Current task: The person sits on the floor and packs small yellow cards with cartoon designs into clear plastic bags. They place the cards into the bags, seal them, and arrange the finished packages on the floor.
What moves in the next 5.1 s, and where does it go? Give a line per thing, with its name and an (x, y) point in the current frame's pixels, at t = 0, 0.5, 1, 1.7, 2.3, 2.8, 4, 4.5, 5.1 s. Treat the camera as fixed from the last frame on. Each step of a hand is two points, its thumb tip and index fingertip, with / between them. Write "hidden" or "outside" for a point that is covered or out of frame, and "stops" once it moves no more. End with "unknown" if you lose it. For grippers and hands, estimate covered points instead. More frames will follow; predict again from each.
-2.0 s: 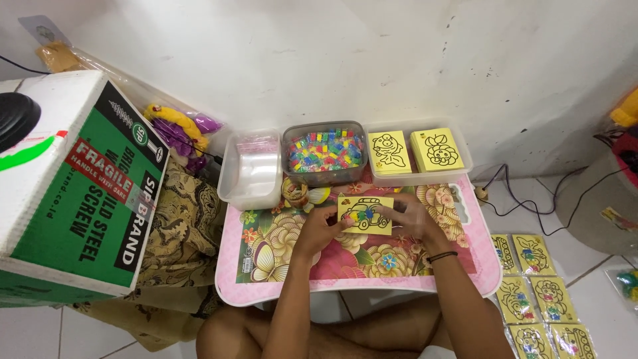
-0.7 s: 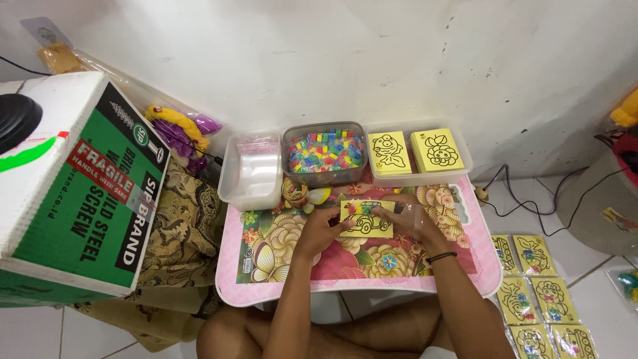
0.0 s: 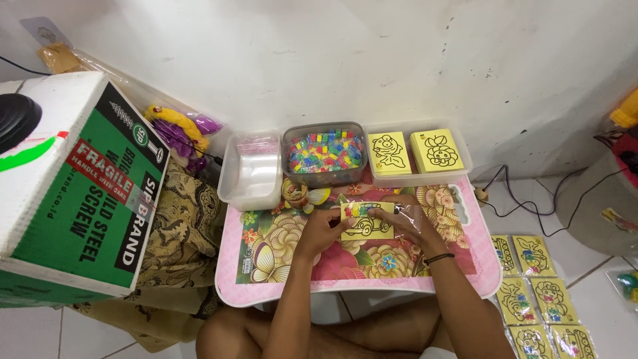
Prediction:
yellow car card with colorful pieces in a clear plastic bag: (367, 220) (367, 219) (364, 215) (360, 213) (355, 210) (351, 210) (339, 217) (344, 218) (349, 212)
left hand: (354, 219)/(349, 232) (353, 219)/(342, 235) (348, 215)/(348, 230) (346, 214)/(351, 218) (342, 213)/(341, 223) (337, 214)/(339, 214) (334, 210)/(324, 227) (335, 213)/(323, 231) (334, 215)/(337, 212)
right hand: (371, 213)/(376, 217) (373, 211)/(378, 219) (378, 210)/(388, 218) (378, 206)/(386, 211) (410, 187)/(407, 199) (389, 168)/(387, 172) (294, 203)/(289, 198) (293, 197)/(293, 200) (319, 182)/(317, 181)

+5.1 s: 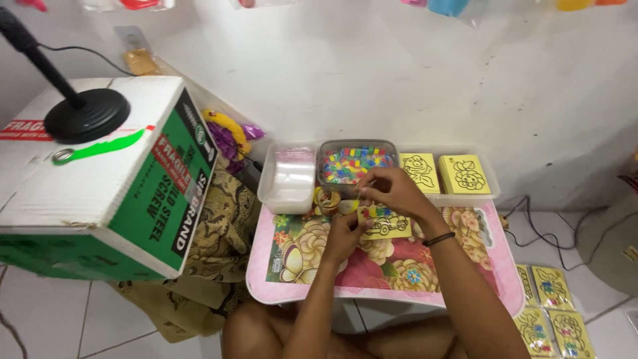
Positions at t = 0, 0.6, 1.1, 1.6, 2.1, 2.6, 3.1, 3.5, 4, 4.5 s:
right hand: (363, 190)/(361, 189) (447, 221)/(449, 219) (446, 226)/(449, 227) (448, 227)/(450, 225) (448, 227)/(449, 227) (448, 226)/(450, 228) (448, 225)/(451, 225) (448, 225)/(449, 222) (447, 232)/(446, 221) (459, 220)/(457, 216)

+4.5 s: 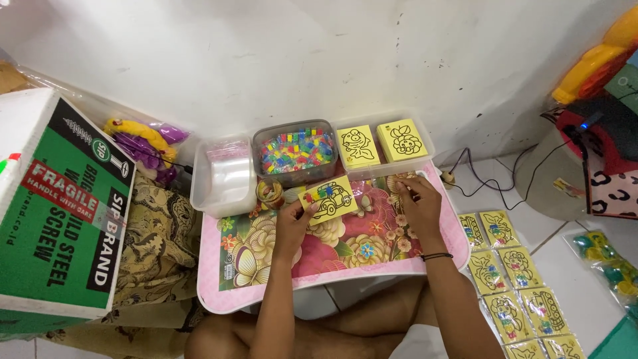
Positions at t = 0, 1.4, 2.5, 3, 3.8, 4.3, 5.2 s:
right hand: (399, 184)/(396, 180) (399, 189)/(400, 187) (404, 184)/(404, 183) (385, 197)/(379, 192) (391, 185)/(387, 182) (347, 203)/(342, 192) (344, 204)/(342, 197)

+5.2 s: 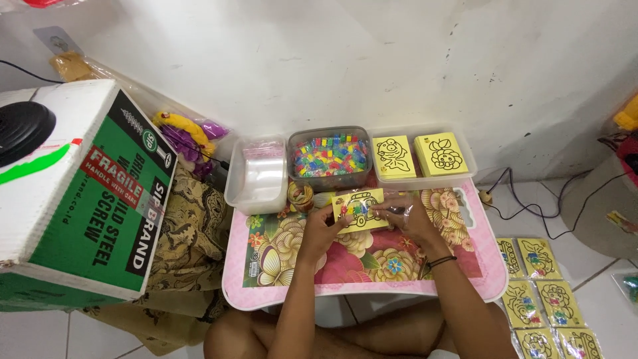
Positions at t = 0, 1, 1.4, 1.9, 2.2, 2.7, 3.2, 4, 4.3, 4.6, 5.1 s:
left hand: (351, 220)/(351, 212) (349, 219)/(348, 208) (347, 217)/(346, 206) (348, 217)/(347, 206) (347, 216)/(347, 206) (347, 216)/(347, 206) (345, 215)/(346, 205) (345, 213)/(347, 205) stops
right hand: (375, 215)/(374, 207) (375, 217)/(373, 212) (377, 215)/(379, 209) (377, 215)/(377, 212) (373, 215)/(373, 216) (378, 218)/(375, 215) (376, 215)/(370, 206) (374, 216)/(371, 218) (370, 216)/(362, 218) (375, 220)/(367, 217) (413, 201)/(396, 211)

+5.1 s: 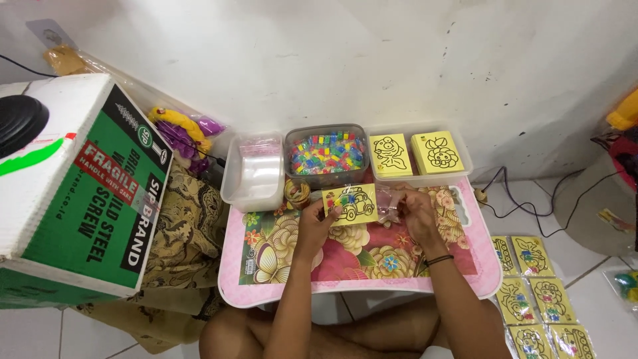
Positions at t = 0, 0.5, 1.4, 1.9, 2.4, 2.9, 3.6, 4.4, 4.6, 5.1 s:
yellow car card with colorful pieces in a clear plastic bag: (351, 204) (349, 204) (356, 210) (358, 211) (348, 203) (349, 195) (375, 208) (364, 202) stops
left hand: (338, 208)/(341, 203) (336, 208)/(339, 201) (344, 213)/(346, 207) (346, 216)/(347, 207) (338, 207)/(339, 202) (349, 209)/(343, 204) (351, 205)/(325, 185) (355, 205)/(342, 183) (356, 207)/(358, 196) (357, 206)/(350, 175)
right hand: (410, 198)/(392, 208) (392, 197)/(393, 201) (397, 183)/(399, 205) (402, 182)/(399, 191) (418, 183)/(404, 189) (383, 204)/(375, 199) (393, 195)/(398, 207) (382, 207)/(379, 194) (384, 215)/(377, 210) (379, 215)/(369, 192)

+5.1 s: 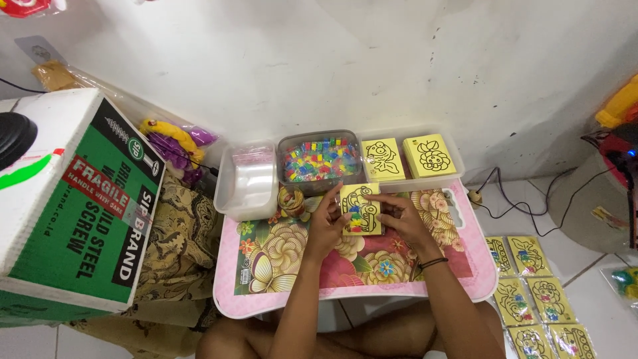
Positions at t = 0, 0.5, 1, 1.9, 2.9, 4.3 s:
yellow car card with colorful pieces in a clear plastic bag: (360, 209) (366, 215) (363, 226) stops
left hand: (352, 212)/(344, 181) (355, 213)/(352, 189) (344, 206)/(345, 189) (344, 205)/(345, 202) (343, 205)/(346, 210) (340, 202)/(346, 209)
right hand: (374, 219)/(364, 197) (381, 203)/(376, 190) (377, 211)/(369, 196) (376, 209)/(374, 197) (381, 203)/(378, 206) (380, 199)/(375, 201)

